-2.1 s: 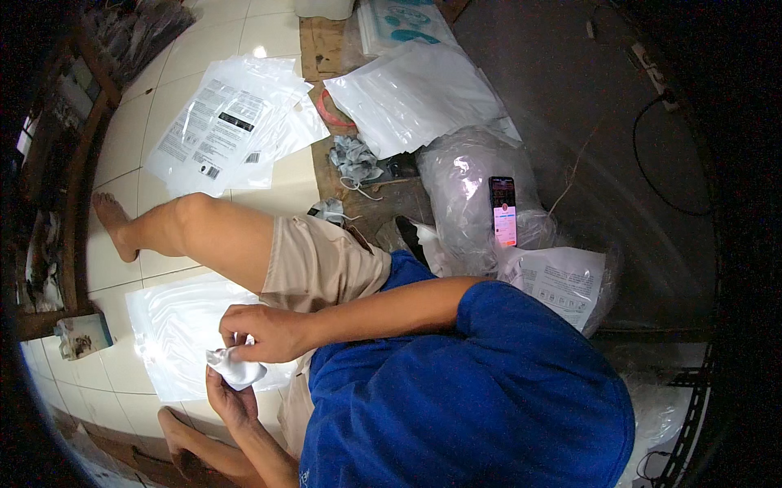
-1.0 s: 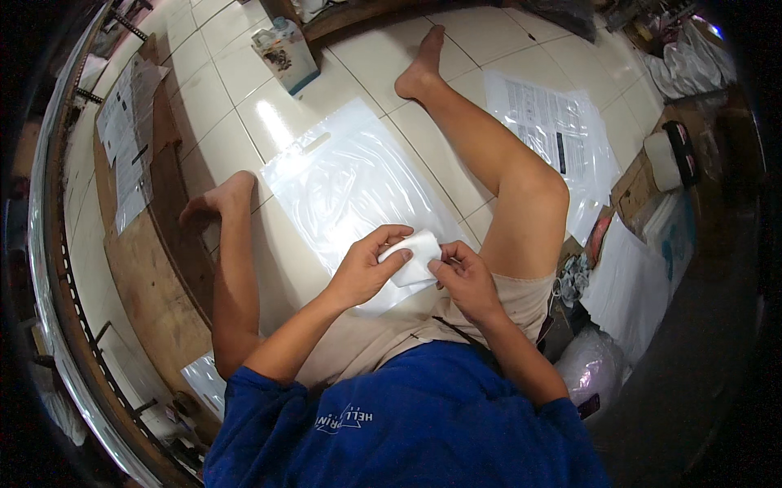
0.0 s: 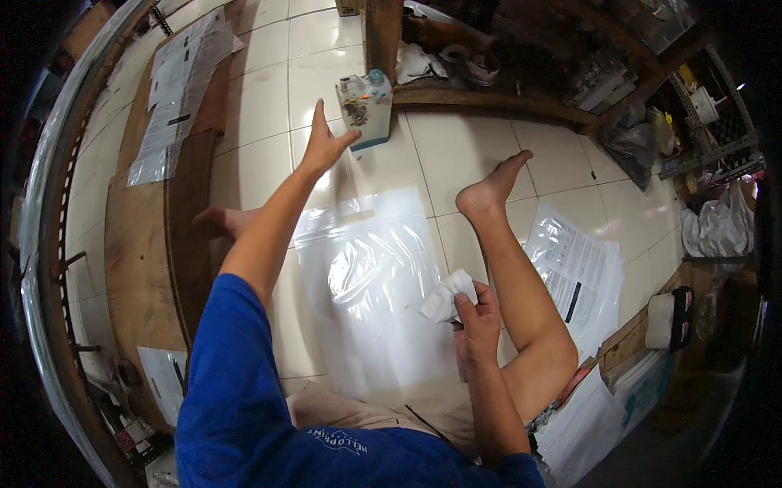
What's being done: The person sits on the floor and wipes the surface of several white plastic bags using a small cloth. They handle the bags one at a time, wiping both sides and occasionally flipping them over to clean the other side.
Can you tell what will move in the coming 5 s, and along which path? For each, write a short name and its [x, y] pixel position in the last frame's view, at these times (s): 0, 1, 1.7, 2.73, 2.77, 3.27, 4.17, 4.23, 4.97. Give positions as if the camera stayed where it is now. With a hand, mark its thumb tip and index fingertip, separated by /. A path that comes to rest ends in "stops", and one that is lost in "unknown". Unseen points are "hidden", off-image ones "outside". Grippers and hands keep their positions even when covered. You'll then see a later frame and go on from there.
small white cloth: [448, 296] [434, 312] [418, 325] [413, 330] [413, 330] [414, 329] [449, 279] [458, 290] [473, 314]
rectangular solvent can: [365, 110] [356, 302] [353, 296] [353, 291] [353, 291] [349, 290] [370, 159] [372, 137] [379, 140]
left hand: [356, 132]/[318, 101] [377, 322]/[394, 277] [387, 320]/[410, 290] [386, 324]/[408, 295] [386, 324]/[407, 295] [388, 322]/[403, 297] [354, 166]/[349, 134] [359, 144]/[351, 117] [435, 373]/[444, 353]
right hand: [456, 297]/[461, 284] [444, 306]/[443, 295] [437, 306]/[427, 298] [434, 309]/[422, 302] [434, 309]/[422, 302] [437, 308]/[423, 300] [466, 282]/[460, 263] [471, 290]/[468, 272] [480, 315]/[475, 302]

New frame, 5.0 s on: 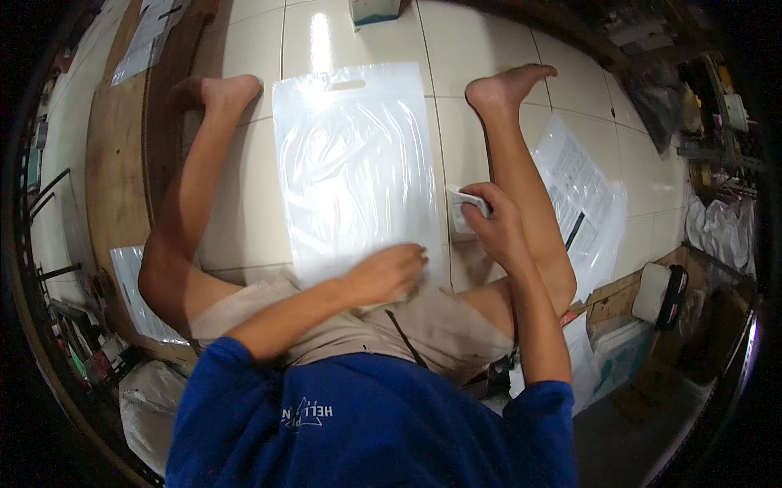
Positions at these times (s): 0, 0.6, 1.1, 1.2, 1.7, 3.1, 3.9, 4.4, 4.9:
small white cloth: [463, 209] [431, 221] [399, 213] [393, 168] [411, 237] [403, 83] [380, 90] [363, 106] [381, 212]
white plastic bag with handle: [357, 177] [345, 166] stops
left hand: [411, 275]/[424, 253] [421, 280]/[433, 253] [428, 300]/[433, 272] [428, 301]/[436, 271] [429, 302]/[437, 271] [426, 301]/[436, 270] [428, 301]/[438, 272] stops
right hand: [470, 211]/[467, 195] [440, 230]/[431, 219] [410, 217]/[398, 210] [407, 175]/[394, 168] [419, 228]/[412, 224] [405, 91]/[400, 87] [385, 103]/[381, 100] [372, 110]/[366, 107] [390, 209]/[385, 205]

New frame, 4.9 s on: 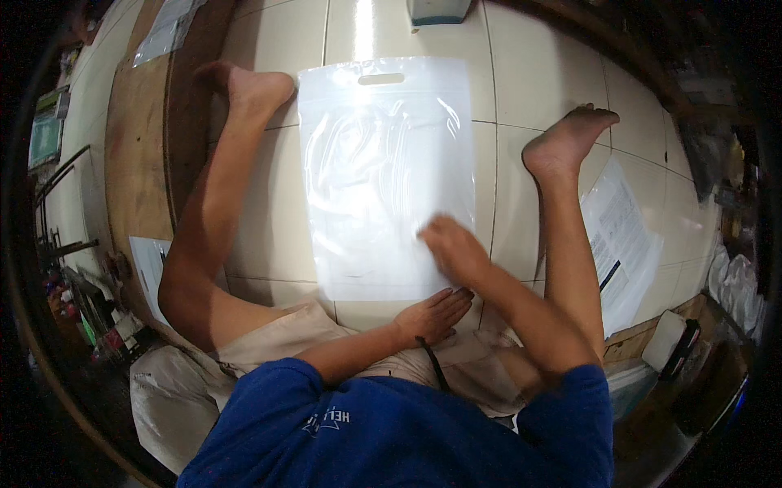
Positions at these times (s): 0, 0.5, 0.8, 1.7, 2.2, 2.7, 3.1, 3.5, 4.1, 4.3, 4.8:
small white cloth: [422, 238] [408, 201] [399, 239] [380, 169] [381, 280] [381, 114] [359, 233] [357, 217] [356, 149] [350, 275] [336, 175]
left hand: [454, 334]/[466, 306] [441, 335]/[460, 310] [429, 331]/[446, 308] [383, 327]/[388, 296] [390, 338]/[393, 309] [388, 335]/[391, 305] [386, 340]/[384, 310] stops
right hand: [432, 237]/[427, 231] [418, 208]/[413, 203] [407, 239]/[403, 234] [388, 175]/[385, 171] [383, 279]/[380, 274] [387, 128]/[381, 121] [367, 237]/[360, 231] [369, 225]/[359, 220] [359, 164]/[360, 159] [357, 283]/[347, 277] [347, 186]/[337, 182]

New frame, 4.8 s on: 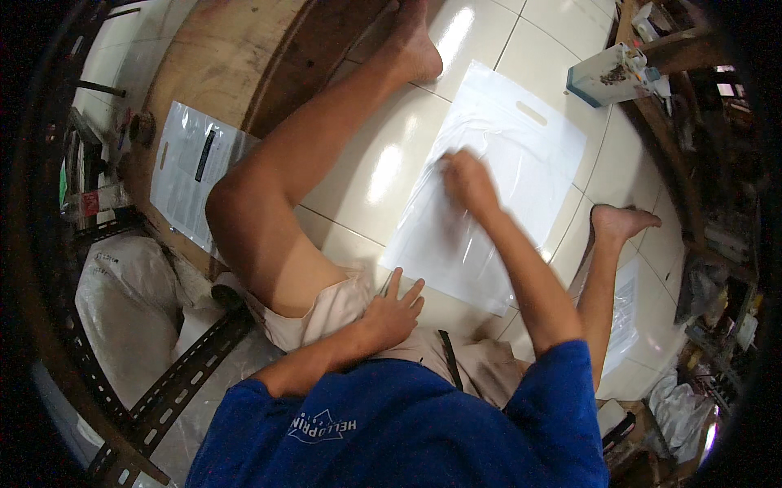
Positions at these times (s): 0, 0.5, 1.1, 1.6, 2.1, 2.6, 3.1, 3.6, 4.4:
small white cloth: [442, 162] [444, 135] [423, 169] [434, 152] [493, 124] [466, 108] [530, 156] [524, 151] [453, 114]
left hand: [412, 325]/[418, 302] [408, 327]/[407, 316] [406, 230]/[405, 174] [420, 169]/[428, 109] [418, 168]/[446, 105] [421, 166]/[448, 103] [419, 165]/[445, 101] [413, 164]/[440, 99] [410, 164]/[437, 99]
right hand: [447, 177]/[440, 168] [446, 144]/[443, 136] [432, 172]/[429, 166] [438, 156]/[438, 149] [493, 133]/[496, 123] [469, 115]/[467, 112] [528, 161]/[531, 156] [522, 153]/[521, 152] [453, 128]/[452, 121]

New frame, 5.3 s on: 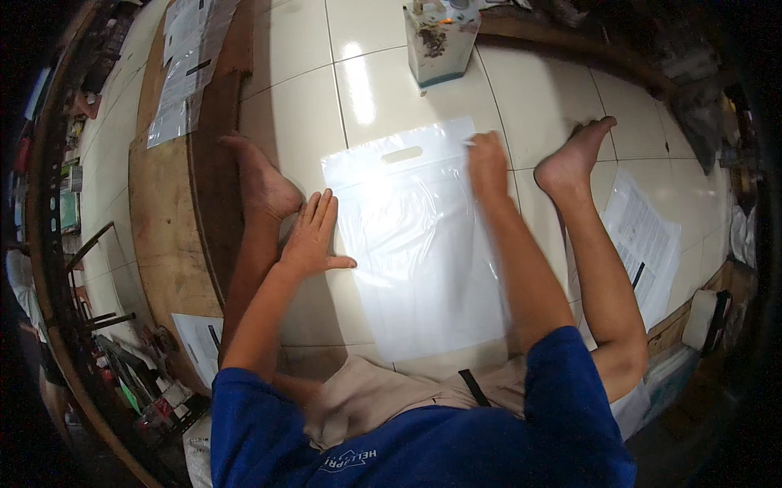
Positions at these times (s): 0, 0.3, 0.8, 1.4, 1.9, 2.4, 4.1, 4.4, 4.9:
small white cloth: [470, 143] hidden hidden hidden hidden [471, 190] [545, 292] [528, 303] [463, 295]
right hand: [470, 149]/[467, 144] [363, 199]/[359, 192] [379, 189]/[373, 184] [411, 168]/[406, 166] [425, 204]/[422, 202] [468, 206]/[464, 200] [562, 273]/[551, 266] [541, 291]/[535, 278] [468, 319]/[462, 318]

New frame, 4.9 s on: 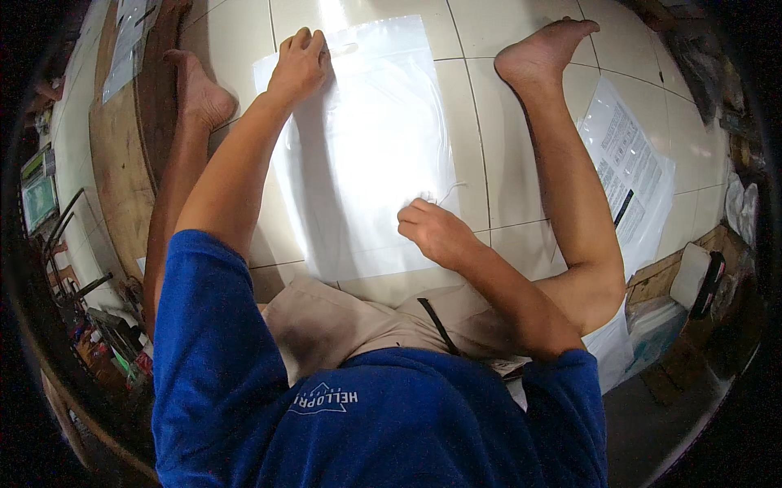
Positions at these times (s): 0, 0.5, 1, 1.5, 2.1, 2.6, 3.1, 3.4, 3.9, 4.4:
small white cloth: [413, 204] [457, 278] [465, 255] [451, 258] hidden hidden [435, 325] [435, 325] hidden hidden
white plastic bag with handle: [362, 152] [363, 153] [360, 148] [240, 91] [465, 216] [690, 392] [642, 327] [558, 292] [537, 277] [540, 276]
left hand: [321, 54]/[321, 35] [312, 52]/[311, 34] [287, 51]/[286, 47] [89, 100]/[98, 89] [545, 398]/[588, 345] [599, 367]/[657, 284] [599, 259]/[595, 172] [507, 237]/[514, 187] [478, 232]/[470, 190] [478, 214]/[454, 168]
right hand: [417, 231]/[410, 229] [469, 280]/[460, 278] [472, 263]/[467, 253] [452, 263]/[449, 247] [589, 304]/[602, 261] unknown

